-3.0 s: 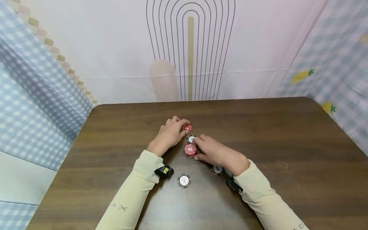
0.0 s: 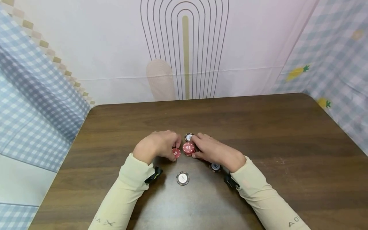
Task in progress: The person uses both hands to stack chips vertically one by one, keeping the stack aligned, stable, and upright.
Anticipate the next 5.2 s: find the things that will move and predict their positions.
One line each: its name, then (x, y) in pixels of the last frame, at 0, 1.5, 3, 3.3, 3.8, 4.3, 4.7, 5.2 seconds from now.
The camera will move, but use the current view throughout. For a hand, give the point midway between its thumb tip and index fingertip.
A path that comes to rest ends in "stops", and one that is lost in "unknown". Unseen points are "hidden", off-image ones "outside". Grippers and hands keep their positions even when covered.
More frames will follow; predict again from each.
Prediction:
red poker chip: (176, 153) (184, 146) (189, 148) stops
black and white poker chip: (189, 137) (189, 137) (189, 137) (189, 137) (189, 139) (184, 137) (176, 141) (181, 142)
left hand: (176, 154) (186, 146) (190, 134) (190, 135) (191, 138) (185, 137) (176, 142) (182, 144)

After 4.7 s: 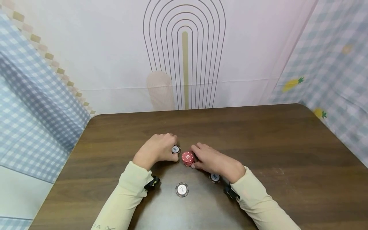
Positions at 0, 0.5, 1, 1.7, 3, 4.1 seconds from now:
black and white poker chip: (175, 149) (181, 151) (186, 155) stops
left hand: (176, 151) (181, 152) (186, 156) (188, 160) stops
right hand: (193, 161) (194, 160) (193, 160) (193, 160) (207, 149) (209, 150)

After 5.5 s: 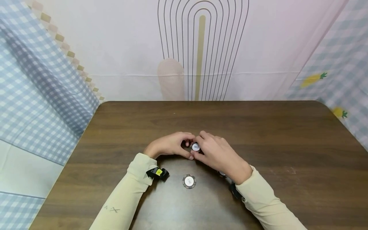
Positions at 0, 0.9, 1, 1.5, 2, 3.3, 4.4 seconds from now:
red poker chip: (211, 159) (211, 159) (211, 159) (211, 159) (211, 159) (210, 157) (203, 145)
right hand: (196, 148) (198, 151) (198, 151) (197, 151) (199, 144) (212, 157) (207, 147)

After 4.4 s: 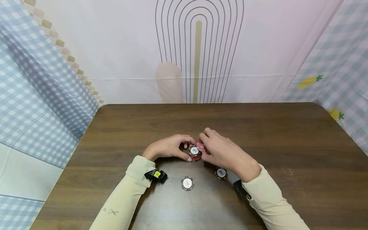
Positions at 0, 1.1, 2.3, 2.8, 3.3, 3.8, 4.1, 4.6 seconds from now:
red poker chip: (201, 146) (195, 150) stops
black and white poker chip: (187, 183) (187, 183) (187, 183) (185, 185) (186, 184) (188, 173) (191, 156) (196, 146)
right hand: (205, 149) (196, 149) (188, 184) (188, 184) (189, 184) (191, 171) (195, 158) (197, 148)

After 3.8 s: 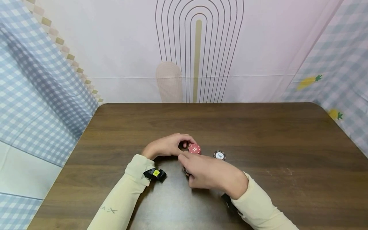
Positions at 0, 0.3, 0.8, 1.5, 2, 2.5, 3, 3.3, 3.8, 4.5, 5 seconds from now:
black and white poker chip: (187, 172) (190, 155) (195, 146) (194, 149) stops
right hand: (191, 170) (194, 157) (196, 147) (194, 150) (195, 149) (195, 149) (193, 149) (194, 149) (205, 145) (220, 155) (218, 156)

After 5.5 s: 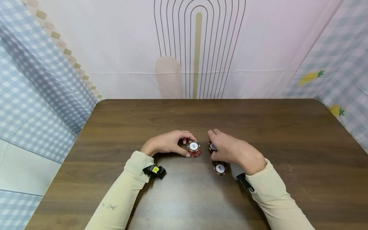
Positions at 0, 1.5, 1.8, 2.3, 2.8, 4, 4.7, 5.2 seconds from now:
black and white poker chip: (213, 147) (194, 144) stops
black and white poker chip: (220, 169) (220, 169) (220, 169) (220, 169) (220, 169) hidden (209, 157) (204, 147)
right hand: (214, 147) (193, 145) (193, 145) (192, 146) (201, 147) (218, 166) (212, 156) (207, 150)

